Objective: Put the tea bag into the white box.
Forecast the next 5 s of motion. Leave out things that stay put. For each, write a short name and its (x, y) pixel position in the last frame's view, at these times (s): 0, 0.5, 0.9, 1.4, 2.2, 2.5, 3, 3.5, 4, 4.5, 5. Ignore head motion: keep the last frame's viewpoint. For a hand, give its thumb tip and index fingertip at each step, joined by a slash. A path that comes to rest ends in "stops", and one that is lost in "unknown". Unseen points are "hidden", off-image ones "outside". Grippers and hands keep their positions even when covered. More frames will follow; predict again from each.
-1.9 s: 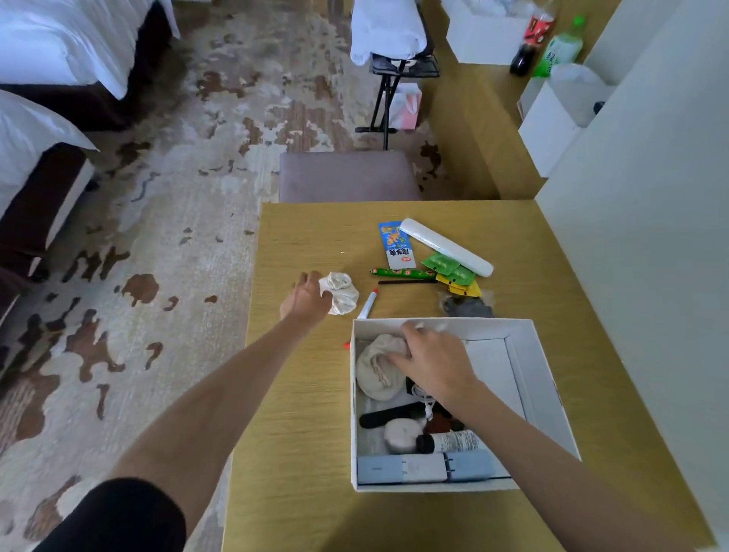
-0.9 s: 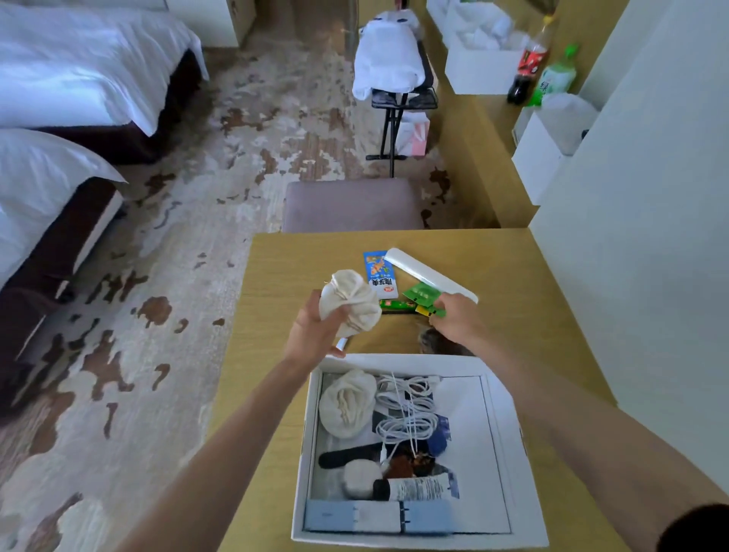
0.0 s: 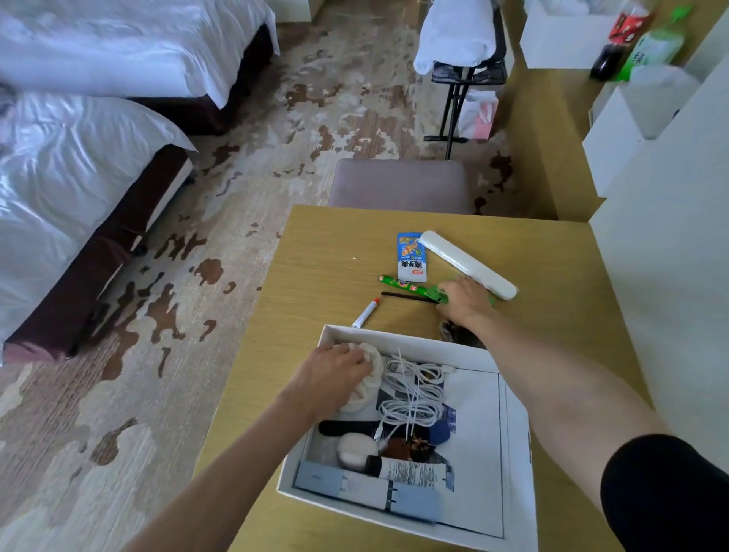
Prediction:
green Lipton tea bag: (442, 294) (498, 283) (570, 332) (588, 339) (412, 314) (397, 333) (488, 460) (480, 500) stops
green Lipton tea bag: (457, 285) (457, 285) (481, 298) (461, 304) (398, 324) (392, 341) (484, 460) (462, 482) (454, 486) stops
left hand: (349, 382)/(366, 371) (410, 295)/(418, 291) (487, 310)/(475, 287) (485, 284)/(475, 281) (366, 305)/(376, 323) (375, 329)/(368, 333) (431, 458)/(440, 453) (411, 475)/(425, 472) (430, 409)/(435, 409) (415, 305)/(421, 306) (440, 308)/(451, 287)
right hand: (439, 302)/(442, 294) (521, 276)/(517, 273) (599, 331)/(590, 329) (621, 337)/(609, 333) (431, 290)/(428, 291) (414, 308)/(419, 292) (493, 437)/(483, 434) (480, 467)/(469, 451) (495, 427)/(483, 401) (500, 326)/(486, 307) (492, 321)/(480, 317)

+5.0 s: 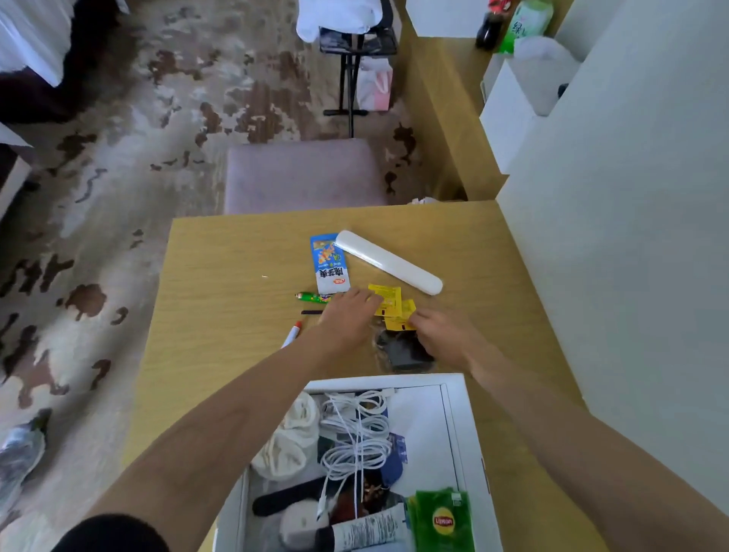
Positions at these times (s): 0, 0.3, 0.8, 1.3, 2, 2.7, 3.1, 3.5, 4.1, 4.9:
yellow Lipton tea bag: (401, 316) (405, 319) (447, 329) (498, 332) (504, 336) (515, 363) (439, 480) (410, 515) (450, 527) (443, 532)
yellow Lipton tea bag: (386, 299) (389, 300) (403, 299) (405, 302) (401, 299) (454, 346) (433, 547) outside outside outside
left hand: (371, 322)/(378, 295) (368, 313)/(377, 299) (392, 316)/(398, 289) (403, 313)/(396, 291) (395, 310)/(392, 289) (423, 323)/(435, 321) (413, 455)/(425, 448) (396, 500)/(394, 477) (434, 510)/(420, 502) (376, 409)/(382, 396)
right hand: (426, 327)/(414, 323) (425, 333)/(417, 332) (474, 327)/(465, 323) (531, 344)/(522, 338) (540, 351)/(533, 346) (563, 353)/(551, 347) (448, 438)/(431, 429) (407, 488)/(395, 450) (460, 493)/(452, 485) (472, 390)/(459, 385)

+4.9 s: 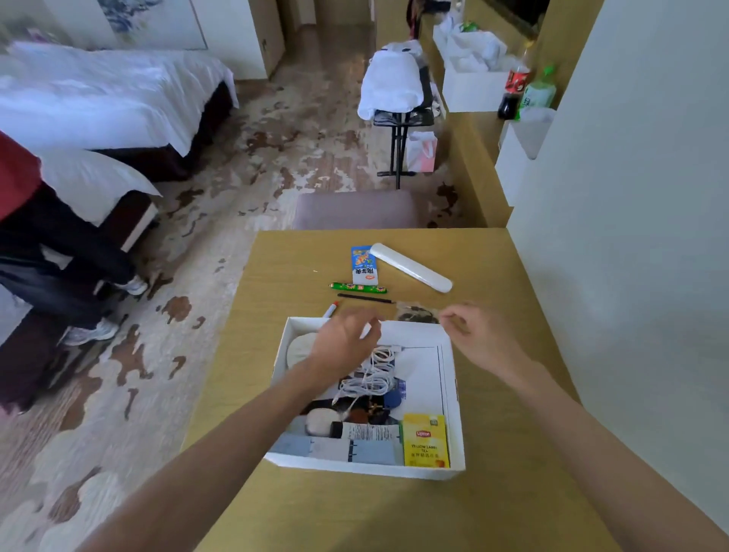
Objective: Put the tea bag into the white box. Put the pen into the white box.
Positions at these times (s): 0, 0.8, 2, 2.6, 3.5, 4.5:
dark charger in clear plastic bag: (416, 313) (413, 324) (420, 364) (414, 365) (409, 358) (424, 357)
left hand: (375, 321)/(381, 318) (332, 312)/(326, 306) (306, 400)/(313, 386) (310, 398)/(327, 383) (341, 370)/(370, 361) (344, 377)/(365, 371)
right hand: (444, 319)/(437, 320) (404, 339)/(405, 304) (411, 362)/(409, 324) (402, 369)/(403, 305) (412, 363)/(413, 326) (385, 354)/(400, 342)

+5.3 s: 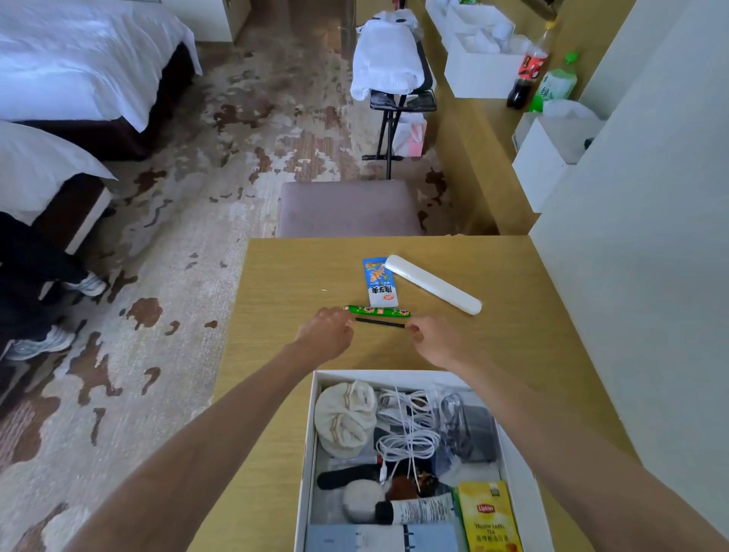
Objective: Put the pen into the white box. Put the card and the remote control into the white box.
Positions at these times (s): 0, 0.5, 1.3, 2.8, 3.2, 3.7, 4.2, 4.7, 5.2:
thin black pencil: (380, 322) (383, 332) (444, 363) (411, 478) (409, 480) hidden hidden hidden hidden
green snack stick: (378, 311) (383, 310) (374, 327) (378, 484) (402, 492) (374, 475) stops
left hand: (344, 325)/(353, 318) (360, 311)/(369, 301) (359, 347)/(362, 332) (346, 504)/(356, 470) (363, 496)/(378, 471) (339, 413)/(353, 409) (324, 325)/(336, 324) (319, 322)/(329, 323) (350, 371)/(345, 363)
right hand: (415, 335)/(406, 329) (404, 333)/(399, 333) (455, 384)/(457, 377) (413, 480)/(414, 471) (432, 474)/(422, 470) (449, 420)/(439, 409) (404, 350)/(396, 344) (380, 369)/(381, 370) (377, 350)/(383, 350)

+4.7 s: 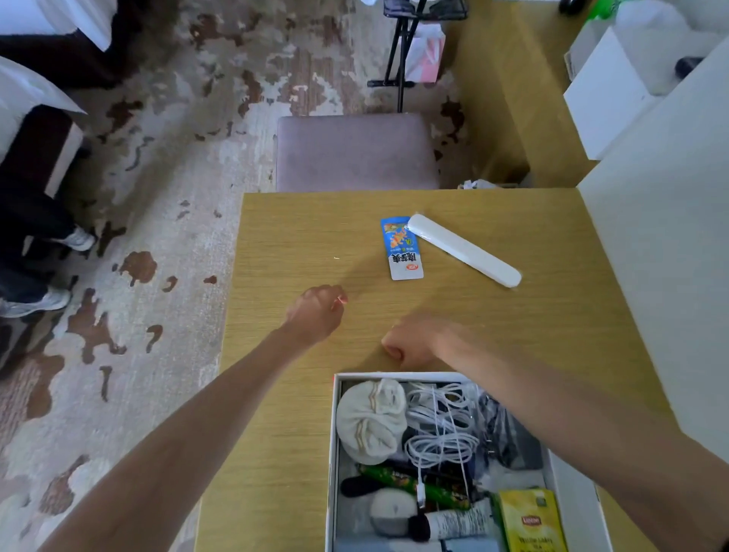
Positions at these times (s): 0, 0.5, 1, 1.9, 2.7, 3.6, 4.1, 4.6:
mini red and white toothpaste tube: hidden (359, 376) (357, 339) (391, 320) hidden (369, 503) stops
blue and white snack packet: (402, 248) (402, 248) (400, 259) (450, 280) (498, 500) (430, 493) (428, 486) (426, 506)
left hand: (334, 301)/(346, 300) (372, 358)/(365, 348) (358, 338)/(358, 328) (386, 329)/(389, 325) (346, 535)/(383, 516) (328, 503)/(348, 486) (352, 510)/(353, 502) (380, 505)/(378, 498)
right hand: (407, 355)/(407, 357) (402, 332)/(409, 332) (408, 300)/(410, 294) (450, 285)/(465, 291) (504, 507)/(491, 504) (443, 495)/(403, 485) (433, 483)/(394, 458) (431, 502)/(400, 475)

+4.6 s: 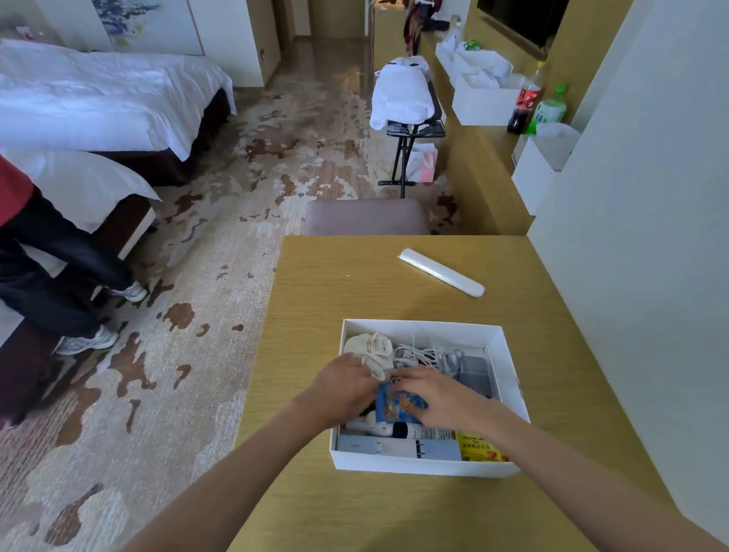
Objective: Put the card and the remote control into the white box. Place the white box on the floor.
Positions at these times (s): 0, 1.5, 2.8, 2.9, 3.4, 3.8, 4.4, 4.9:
white cardboard box: (428, 396) (428, 396) (428, 396) (428, 396) (426, 365) (414, 379) (337, 401) (47, 478)
blue and white snack packet: (403, 404) (421, 371) stops
long white plastic case: (442, 272) (439, 264) (416, 393) (417, 398) (445, 416) stops
left hand: (370, 392)/(369, 392) (402, 310)/(394, 313) (346, 331)/(344, 328) (350, 337)/(344, 335) (344, 369)/(339, 363) (328, 398)/(315, 388) (248, 430)/(239, 423) outside
right hand: (408, 407)/(386, 389) (454, 291)/(458, 280) (471, 402)/(460, 398) (462, 401)/(449, 404) (494, 369)/(505, 339) (499, 395)/(494, 395) (418, 381)/(423, 391) (168, 422)/(170, 433)

